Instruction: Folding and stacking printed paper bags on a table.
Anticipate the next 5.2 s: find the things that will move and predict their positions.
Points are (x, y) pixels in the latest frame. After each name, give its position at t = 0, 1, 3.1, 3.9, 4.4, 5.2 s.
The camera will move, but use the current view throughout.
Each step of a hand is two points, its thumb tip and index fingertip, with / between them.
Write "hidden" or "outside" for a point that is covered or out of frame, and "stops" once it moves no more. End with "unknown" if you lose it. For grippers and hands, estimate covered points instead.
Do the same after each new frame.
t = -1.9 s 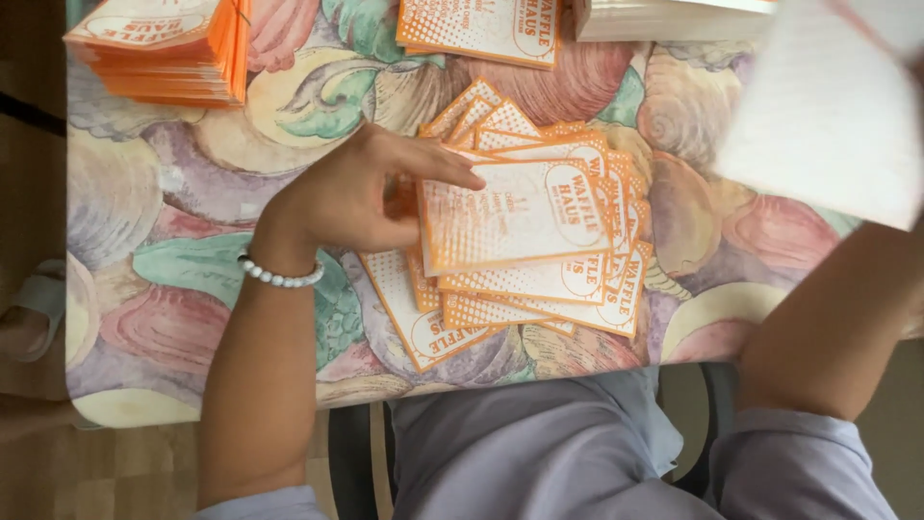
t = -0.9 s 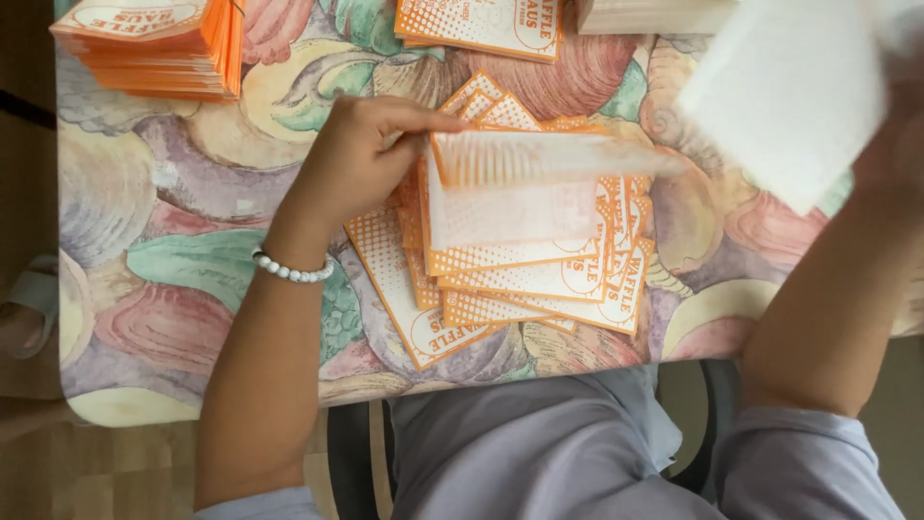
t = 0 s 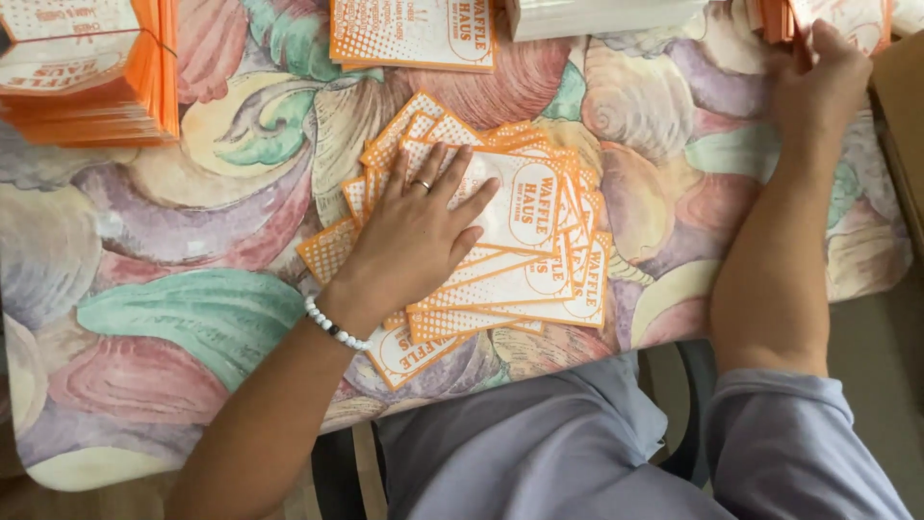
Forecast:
orange-and-white printed paper bag: (845, 22) (509, 141) (468, 226) hidden hidden hidden
orange-and-white printed paper bag: hidden hidden (690, 104) (593, 141) (551, 190) (507, 241)
orange-and-white printed paper bag: hidden hidden hidden (444, 217) (446, 246) (391, 256)
left hand: (483, 228)/(497, 179) (454, 185)/(436, 99) (481, 213)/(464, 114) (429, 142)/(389, 193) (407, 213)/(421, 199) (367, 213)/(369, 161)
right hand: (793, 55)/(800, 51) (567, 132)/(585, 153) (803, 39)/(805, 14) (668, 87)/(658, 27) unknown

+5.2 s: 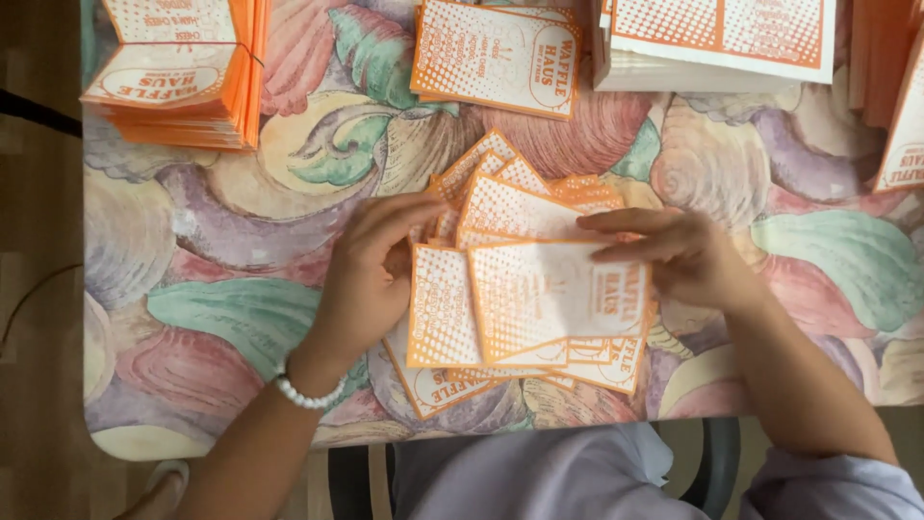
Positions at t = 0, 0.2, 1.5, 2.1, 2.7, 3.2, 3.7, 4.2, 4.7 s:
stack of folded orange-and-white paper bags: (520, 267) (520, 267) (524, 308) (527, 305) (535, 314) (537, 307) (538, 303) (541, 304) (527, 301)
orange-and-white printed paper bag: (560, 299) (542, 313) (544, 406) (554, 409) (561, 413) (565, 416) (569, 413) (576, 389) (563, 394)
orange-and-white printed paper bag: (448, 306) (428, 318) (443, 395) (455, 386) (463, 384) (462, 389) (468, 402) (473, 377) (465, 375)
orange-and-white printed paper bag: (527, 214) (527, 214) (527, 214) (492, 214) (484, 210) (484, 210) (484, 210) (495, 223) (651, 266)
left hand: (430, 257)/(442, 212) (395, 275)/(403, 239) (442, 342)/(383, 267) (479, 389)/(405, 298) (488, 389)/(449, 309) (495, 392)/(419, 302) (500, 414)/(403, 316) (495, 384)/(417, 301) (481, 384)/(417, 301)
right hand: (647, 256)/(599, 261) (652, 330)/(589, 280) (513, 291)/(481, 259) (504, 224)/(528, 151) (500, 292)/(495, 265) (488, 283)/(478, 270) (504, 345)/(463, 308) (513, 213)/(548, 209) (658, 221)/(640, 176)

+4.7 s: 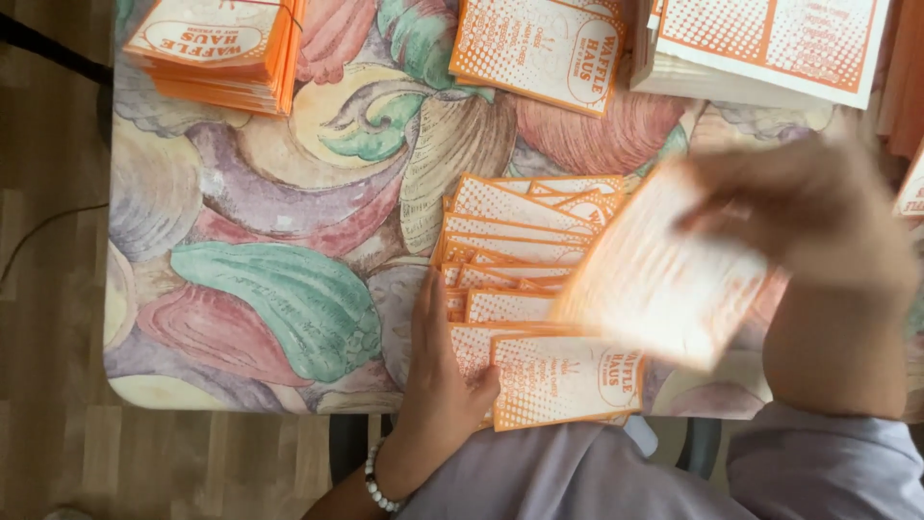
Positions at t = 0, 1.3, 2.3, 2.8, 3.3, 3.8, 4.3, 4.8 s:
stack of folded orange-and-white paper bags: (534, 289) (546, 300) (544, 335) (545, 349) (568, 340) (629, 367) (598, 310) (600, 323)
orange-and-white printed paper bag: (474, 354) (466, 379) (464, 390) (475, 393) (481, 382) hidden hidden hidden
orange-and-white printed paper bag: (667, 267) (571, 383) (571, 390) (580, 390) (587, 392) hidden hidden hidden
left hand: (488, 364)/(437, 280) (512, 247)/(510, 220) (597, 310)/(537, 263) (435, 391)/(449, 262) (522, 411)/(477, 320) (523, 373)/(496, 327) (535, 353)/(498, 272) (525, 412)/(511, 278)
right hand: (679, 225)/(668, 180) (580, 222)/(576, 210) (568, 276)/(550, 279) (611, 360)/(591, 331) (679, 414)/(674, 280) (694, 380)/(816, 309) (641, 350)/(744, 246) (655, 354)/(720, 259)

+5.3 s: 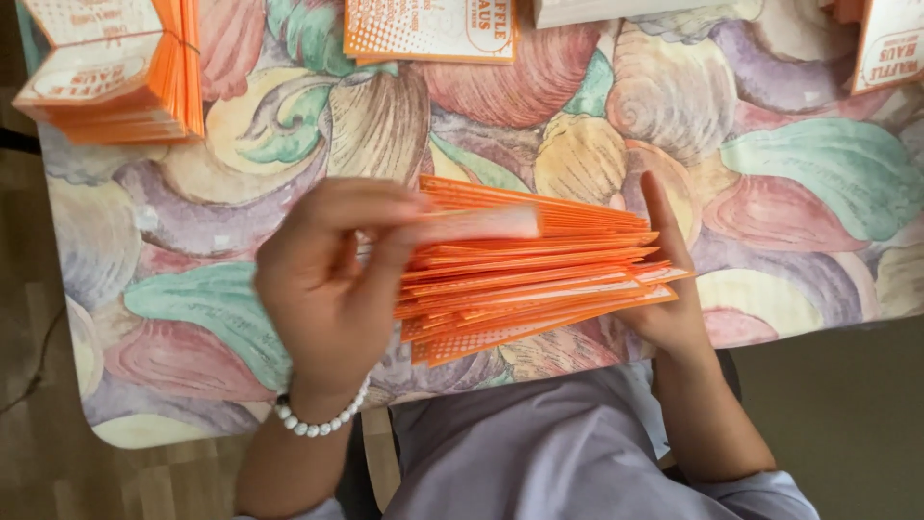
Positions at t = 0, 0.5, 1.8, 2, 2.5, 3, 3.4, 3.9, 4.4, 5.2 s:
stack of folded orange-and-white paper bags: (534, 272) (523, 266) (528, 253) (526, 252) (521, 252) (510, 267) (519, 215) (515, 173) (502, 177) (528, 178)
left hand: (408, 212)/(406, 214) (342, 275)/(340, 219) (483, 372)/(556, 245) (488, 363)/(558, 230) (471, 370)/(389, 227) (479, 344)/(379, 216) (470, 246)/(382, 106) (474, 220)/(425, 122) (482, 239)/(414, 114) (493, 250)/(415, 131)
right hand: (609, 296)/(654, 176) (596, 304)/(653, 181) (588, 335)/(629, 187) (589, 336)/(632, 183) (580, 333)/(627, 195) (570, 332)/(577, 230) (589, 234)/(592, 222) (577, 210)/(585, 175) (498, 277)/(510, 147) (796, 144)/(738, 18)

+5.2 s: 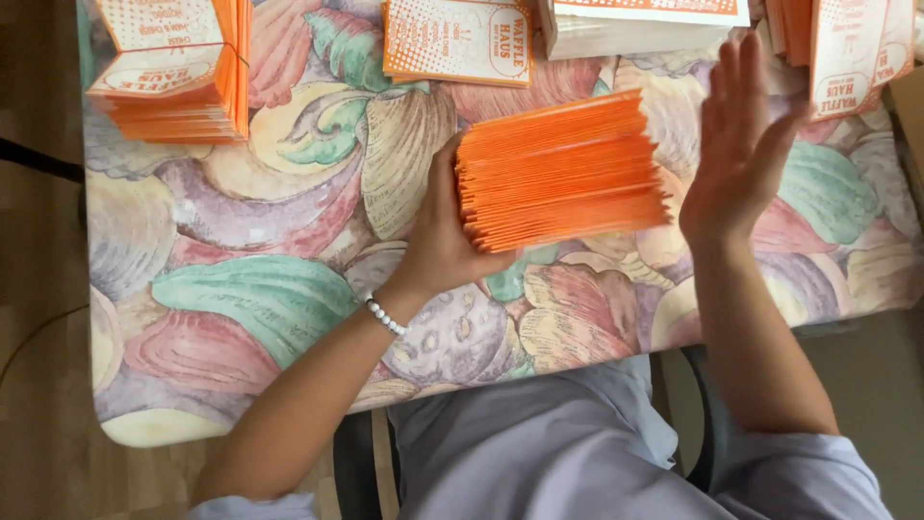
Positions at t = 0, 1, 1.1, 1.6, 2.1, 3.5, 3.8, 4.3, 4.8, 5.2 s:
stack of folded orange-and-white paper bags: (560, 173) (575, 175) (572, 172) (554, 170) (552, 190) (585, 108) (588, 136) (578, 124) (586, 131) (600, 126)
left hand: (525, 242)/(462, 131) (537, 251)/(470, 127) (535, 249)/(466, 128) (534, 248)/(469, 131) (529, 238)/(483, 151) (587, 231)/(506, 31) (585, 178)/(522, 60) (582, 191)/(512, 73) (587, 193)/(531, 86) (584, 168)/(546, 121)
right hand: (795, 125)/(733, 43) (769, 110)/(707, 41) (748, 110)/(717, 16) (501, 206)/(482, 96) (531, 254)/(501, 108) (605, 174)/(598, 140) (665, 168)/(645, 77) (519, 181)/(508, 46) (727, 110)/(628, 74) (727, 118)/(640, 116)

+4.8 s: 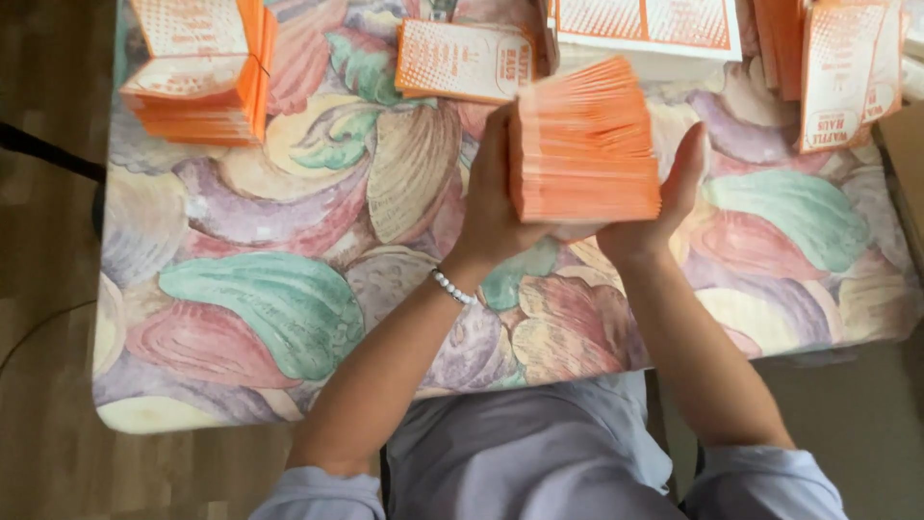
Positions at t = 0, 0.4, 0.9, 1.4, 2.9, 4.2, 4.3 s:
stack of folded orange-and-white paper bags: (585, 147) (597, 143) (600, 157) (595, 154) (585, 228) (570, 223) (568, 222)
left hand: (583, 205)/(534, 103) (580, 180)/(547, 135) (578, 186)/(540, 159) (562, 175)/(532, 168) (553, 223)/(561, 171) (509, 270)/(569, 167) (508, 270)/(567, 164)
right hand: (716, 134)/(628, 99) (714, 139)/(636, 136) (655, 213)/(638, 178) (600, 185)/(599, 171) (578, 210)/(576, 179) (594, 284)/(570, 152) (595, 283)/(569, 153)

